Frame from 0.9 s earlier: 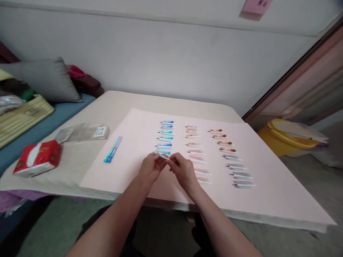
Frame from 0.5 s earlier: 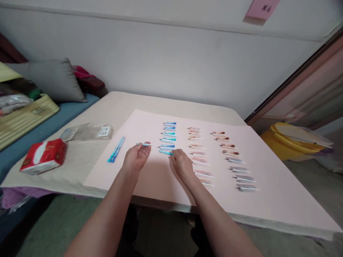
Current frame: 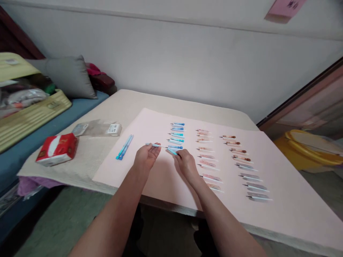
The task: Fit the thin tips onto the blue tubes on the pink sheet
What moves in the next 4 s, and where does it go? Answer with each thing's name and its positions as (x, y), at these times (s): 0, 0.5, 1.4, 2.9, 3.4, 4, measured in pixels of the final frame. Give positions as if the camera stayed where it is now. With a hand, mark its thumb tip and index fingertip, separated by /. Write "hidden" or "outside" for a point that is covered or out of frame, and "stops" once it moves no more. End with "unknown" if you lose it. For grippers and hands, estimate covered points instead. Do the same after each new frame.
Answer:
pale blue pen tube: (153, 145) (158, 147) (165, 148) (164, 146) stops
turquoise pen section with thin tip: (173, 152) (177, 157) (176, 159) (172, 158) stops
left hand: (153, 145)/(151, 143) (158, 145)/(156, 145) (167, 146)/(164, 145) (169, 144)/(168, 146) (167, 144)/(166, 145) (167, 146)/(164, 143)
right hand: (177, 155)/(175, 155) (183, 161)/(180, 161) (182, 163)/(180, 166) (178, 164)/(175, 168) stops

